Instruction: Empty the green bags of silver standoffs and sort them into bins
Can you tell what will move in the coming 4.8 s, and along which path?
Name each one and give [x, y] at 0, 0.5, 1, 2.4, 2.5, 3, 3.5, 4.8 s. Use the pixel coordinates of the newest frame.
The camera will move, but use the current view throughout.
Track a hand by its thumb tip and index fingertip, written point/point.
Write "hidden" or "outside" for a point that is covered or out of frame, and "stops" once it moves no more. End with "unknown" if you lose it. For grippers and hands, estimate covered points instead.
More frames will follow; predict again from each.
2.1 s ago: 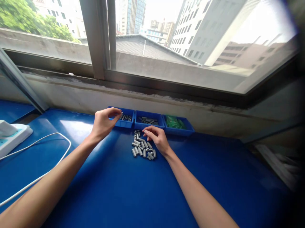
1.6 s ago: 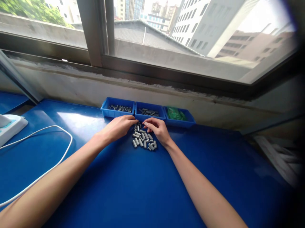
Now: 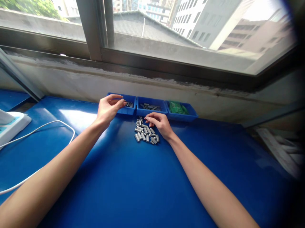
short silver standoff: hidden [139, 121] [135, 120] [125, 100] hidden hidden hidden hidden
left hand: [127, 99]/[124, 98] [136, 123]/[142, 123] [134, 121]/[137, 120] [128, 97]/[124, 98] [133, 102]/[131, 102] [136, 123]/[139, 123] [135, 122]/[138, 122] [137, 110]/[136, 108]

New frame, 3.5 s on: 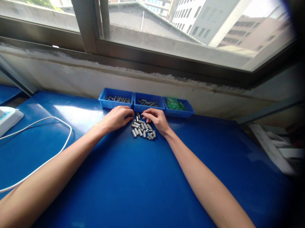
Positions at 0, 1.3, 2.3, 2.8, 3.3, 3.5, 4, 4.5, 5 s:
short silver standoff: hidden [137, 114] [138, 114] [136, 108] hidden hidden hidden hidden hidden
short silver standoff: hidden hidden hidden hidden hidden hidden [137, 117] [134, 114] [136, 106]
left hand: [132, 118]/[135, 118] [134, 105]/[133, 104] [137, 115]/[137, 115] [140, 107]/[136, 111] [117, 94]/[114, 93] [123, 96]/[122, 95] [131, 119]/[140, 117] [134, 116]/[134, 115] [135, 105]/[135, 104]

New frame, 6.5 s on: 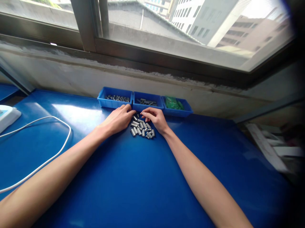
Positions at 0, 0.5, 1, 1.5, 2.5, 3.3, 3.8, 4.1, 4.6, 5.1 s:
short silver standoff: hidden [135, 113] [137, 105] [122, 99] hidden hidden hidden hidden hidden hidden
short silver standoff: hidden hidden hidden hidden [134, 113] [117, 94] hidden hidden hidden hidden
long silver standoff: hidden hidden [135, 119] [135, 119] [135, 119] [135, 119] [135, 119] [135, 119] [135, 116] [137, 111]
left hand: [131, 116]/[136, 113] [135, 114]/[133, 115] [140, 106]/[136, 108] [123, 99]/[122, 100] [134, 115]/[135, 114] [119, 88]/[118, 93] [133, 108]/[134, 107] [132, 122]/[138, 120] [136, 117]/[136, 114] [138, 109]/[137, 110]

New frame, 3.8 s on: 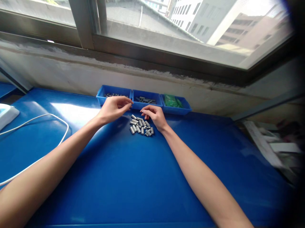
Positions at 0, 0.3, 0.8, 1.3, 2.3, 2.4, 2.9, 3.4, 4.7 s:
long silver standoff: [134, 117] [134, 117] [134, 114] [136, 109] [149, 100] [151, 102] hidden hidden hidden
long silver standoff: hidden hidden hidden hidden hidden hidden [134, 122] [134, 116] [135, 114]
left hand: [132, 105]/[133, 105] [131, 120]/[137, 118] [135, 114]/[135, 112] [136, 106]/[136, 108] [135, 121]/[136, 119] [134, 123]/[136, 120] [134, 124]/[137, 121] [134, 118]/[138, 115] [135, 117]/[135, 112]
right hand: [142, 111]/[141, 112] [142, 111]/[141, 112] [142, 111]/[141, 112] [142, 111]/[141, 112] [153, 101]/[153, 102] [154, 101]/[155, 102] [151, 102]/[149, 107] [153, 102]/[149, 108] [153, 102]/[153, 99]

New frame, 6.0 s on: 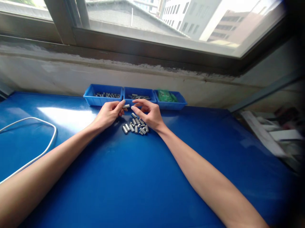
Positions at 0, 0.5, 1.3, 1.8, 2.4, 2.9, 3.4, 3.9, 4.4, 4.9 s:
long silver standoff: hidden hidden hidden hidden [126, 117] [130, 106] [134, 110] [146, 95] hidden hidden
long silver standoff: hidden hidden hidden hidden hidden [125, 118] [125, 118] [125, 118] [124, 117] [127, 108]
left hand: [127, 100]/[124, 112] [129, 102]/[125, 116] [138, 131]/[143, 116] [131, 127]/[131, 116] [121, 122]/[126, 115] [130, 110]/[129, 98] [138, 116]/[132, 101] [128, 123]/[131, 117] [125, 120]/[130, 114] [127, 104]/[126, 102]
right hand: [132, 108]/[132, 102] [127, 111]/[129, 107] [142, 115]/[150, 111] [139, 130]/[141, 120] [139, 122]/[142, 114] [137, 108]/[140, 107] [135, 112]/[133, 110] [145, 94]/[146, 94] [143, 95]/[143, 96] [133, 107]/[133, 104]

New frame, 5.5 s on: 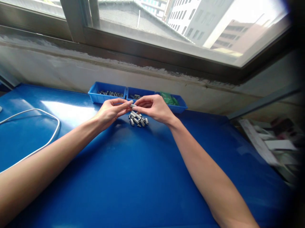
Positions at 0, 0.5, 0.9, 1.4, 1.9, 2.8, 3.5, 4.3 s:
long silver standoff: [133, 106] [150, 96] hidden hidden hidden hidden hidden hidden
long silver standoff: hidden hidden [132, 123] [132, 121] [136, 111] [144, 98] hidden hidden
short silver standoff: hidden hidden hidden hidden hidden hidden [129, 117] [123, 98]
left hand: [134, 102]/[130, 104] [134, 121]/[137, 116] [131, 120]/[135, 119] [131, 122]/[132, 121] [136, 109]/[134, 110] [130, 114]/[132, 111] [129, 118]/[130, 118] [127, 98]/[122, 98]
right hand: [132, 109]/[133, 107] [151, 96]/[151, 95] [149, 99]/[147, 100] [146, 99]/[145, 101] [144, 102]/[143, 103] [145, 97]/[146, 96] [143, 100]/[143, 98] [136, 108]/[140, 116]

